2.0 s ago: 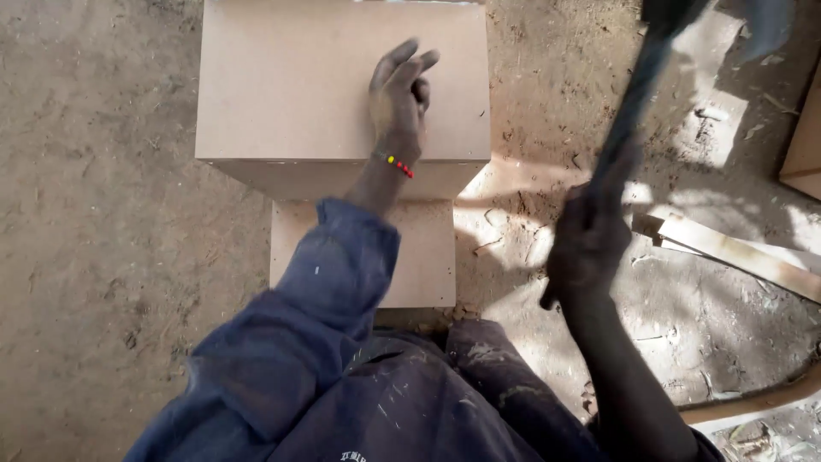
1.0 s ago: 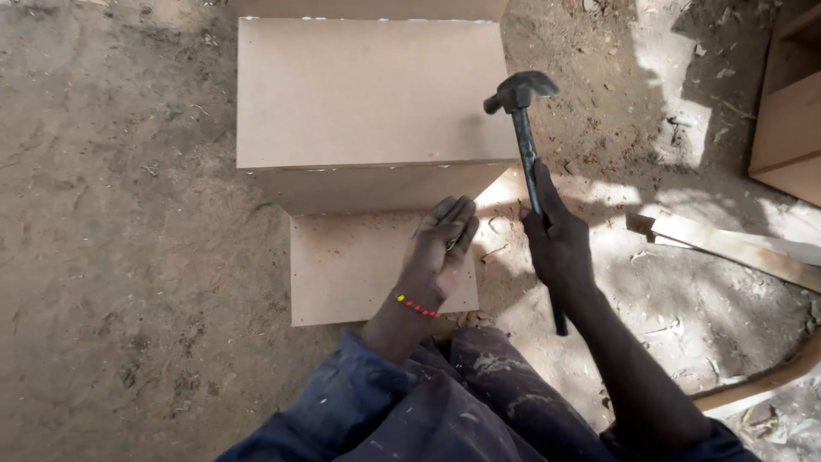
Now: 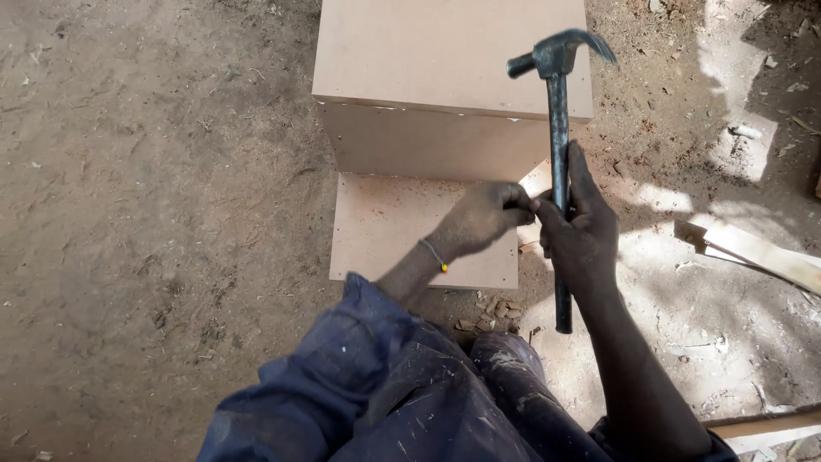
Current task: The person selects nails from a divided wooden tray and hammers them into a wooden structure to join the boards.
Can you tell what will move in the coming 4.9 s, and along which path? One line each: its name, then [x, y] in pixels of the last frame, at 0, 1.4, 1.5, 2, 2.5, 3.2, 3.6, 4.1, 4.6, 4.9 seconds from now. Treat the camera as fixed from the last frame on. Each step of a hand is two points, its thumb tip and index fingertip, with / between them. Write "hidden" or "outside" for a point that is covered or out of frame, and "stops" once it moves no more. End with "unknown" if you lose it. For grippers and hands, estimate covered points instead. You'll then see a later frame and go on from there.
metal claw hammer: [561, 169] [583, 184] [581, 183] [616, 143] [622, 142] [600, 143] [589, 152] [581, 146] [531, 184] [539, 182]
small nail: [532, 205] [513, 100] [514, 100] [513, 101] [513, 102] [504, 111] hidden hidden hidden hidden
left hand: [537, 213]/[537, 210] [510, 91]/[514, 77] [509, 92]/[512, 77] [499, 97]/[511, 80] [496, 98]/[511, 77] [450, 246]/[438, 252] [455, 265]/[456, 261] [456, 279]/[458, 264] [506, 194]/[517, 181] [500, 204]/[506, 196]
right hand: [542, 202]/[577, 145] [571, 216]/[598, 158] [570, 214]/[594, 155] [600, 178]/[640, 114] [616, 180]/[635, 98] [589, 173]/[596, 130] [583, 181]/[605, 117] [549, 188]/[553, 157] [516, 215]/[529, 163] [533, 213]/[539, 156]

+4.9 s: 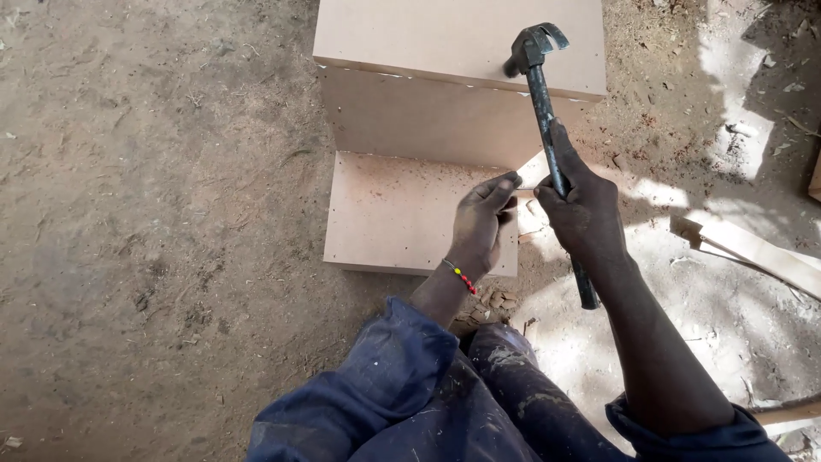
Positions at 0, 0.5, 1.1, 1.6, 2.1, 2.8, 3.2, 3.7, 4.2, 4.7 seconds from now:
metal claw hammer: [553, 154] [556, 157] [549, 143] [540, 73] [532, 80] [519, 92] [511, 93] [482, 136] [469, 158] [469, 149]
small nail: [522, 189] [480, 133] [422, 55] [427, 56] [426, 54] [420, 60] [420, 60] hidden hidden hidden
left hand: [507, 183]/[513, 176] [512, 157]/[516, 152] [419, 51]/[430, 24] [426, 53]/[429, 25] [419, 55]/[428, 19] [421, 268]/[407, 278] [430, 300]/[433, 296] [436, 292]/[439, 283] [456, 165]/[453, 151] [460, 192]/[456, 190]
right hand: [545, 187]/[554, 127] [546, 181]/[560, 128] [542, 168]/[558, 106] [527, 102]/[563, 19] [517, 116]/[522, 144] [513, 125]/[526, 47] [509, 134]/[522, 64] [478, 160]/[486, 103] [462, 187]/[468, 124] [464, 176]/[470, 116]

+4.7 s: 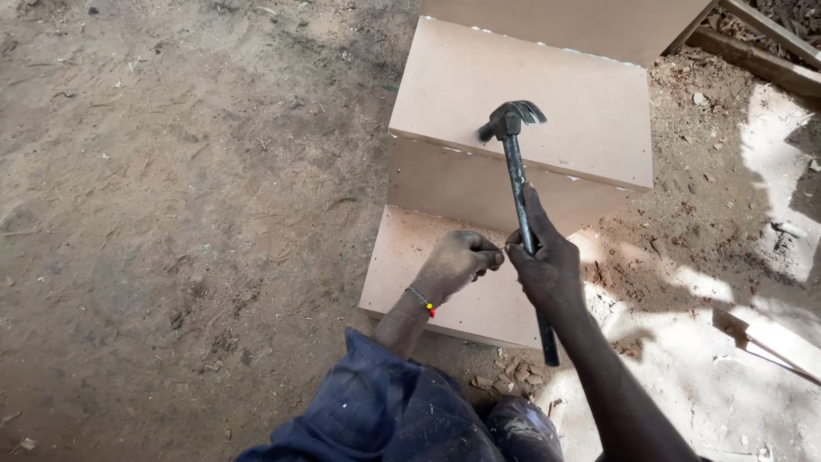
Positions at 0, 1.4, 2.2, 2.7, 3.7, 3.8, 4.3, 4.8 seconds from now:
metal claw hammer: [523, 221] [527, 168] [479, 65] [474, 81] [470, 99] [472, 71] [484, 38] [453, 91]
small nail: [503, 249] [406, 56] [408, 54] [410, 55] [410, 61] [411, 62] hidden hidden
left hand: [505, 258]/[501, 255] [406, 49]/[407, 53] [408, 50]/[408, 54] [399, 60]/[407, 62] [385, 49]/[387, 38] [389, 58]/[390, 41] [384, 67]/[386, 43] [394, 47]/[387, 39]
right hand: [516, 245]/[527, 191] [520, 181]/[526, 140] [473, 89]/[469, 36] [470, 97]/[454, 59] [467, 98]/[455, 53] [466, 87]/[454, 35] [477, 69]/outside [453, 113]/[445, 59]

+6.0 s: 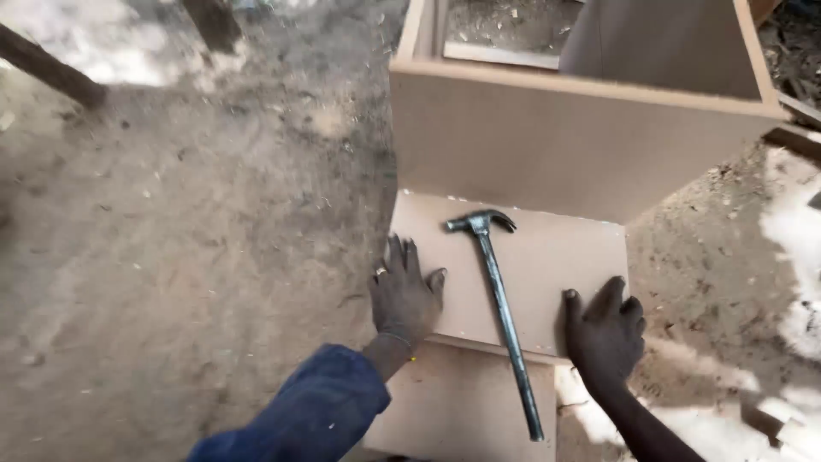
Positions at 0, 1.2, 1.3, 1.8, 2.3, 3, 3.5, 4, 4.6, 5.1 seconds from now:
left hand: [439, 271]/[408, 241] [478, 280]/[450, 244] [470, 284]/[468, 290] outside outside unknown
right hand: [572, 291]/[614, 285] [549, 283]/[571, 259] [550, 284]/[557, 259] outside unknown

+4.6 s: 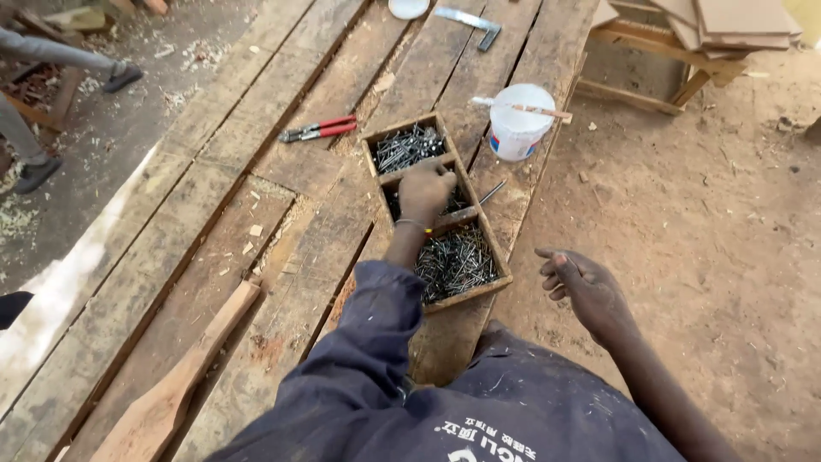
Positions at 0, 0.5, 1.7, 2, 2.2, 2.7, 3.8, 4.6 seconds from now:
long steel nail: hidden [609, 258] outside outside outside outside outside outside
left hand: [449, 180]/[450, 185] [623, 246]/[617, 231] outside outside outside outside outside outside
right hand: [560, 250]/[544, 253] [624, 279]/[601, 274] outside outside outside outside outside outside

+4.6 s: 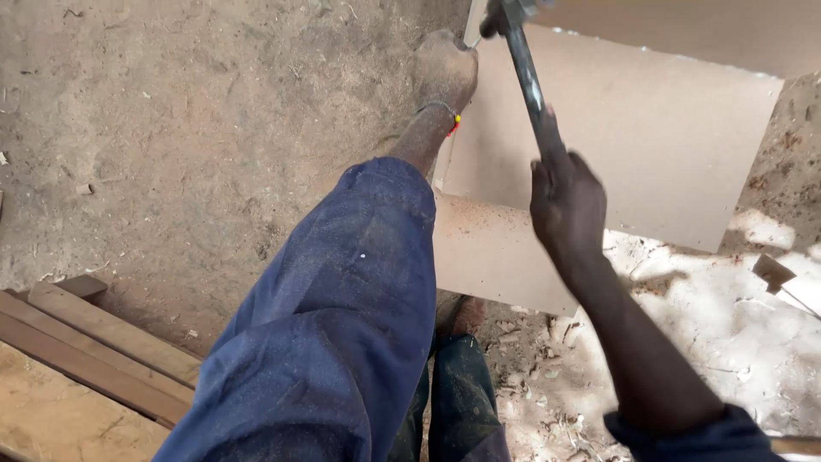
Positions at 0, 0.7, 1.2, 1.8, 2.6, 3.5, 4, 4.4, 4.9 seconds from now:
metal claw hammer: [541, 122] [553, 272] [531, 273] [618, 331] [656, 329] outside [763, 379] outside [747, 346]
long steel nail: [477, 41] [448, 190] [456, 189] [525, 191] [529, 179] [601, 207] [658, 212] [680, 223] [685, 225]
left hand: [467, 53]/[462, 59] [431, 191]/[433, 201] [446, 186]/[444, 191] [510, 188]/[511, 185] [519, 186]/[518, 185] [584, 198]/[592, 197] [633, 201]/[635, 205] [668, 210]/[670, 205] [677, 208]/[678, 204]
right hand: [540, 166]/[552, 107] [546, 313]/[555, 281] [528, 311]/[527, 278] [596, 378]/[626, 341] [628, 371]/[664, 340] [731, 401]/[803, 399] [709, 415]/[769, 396] [769, 420]/outside [708, 377]/[766, 354]

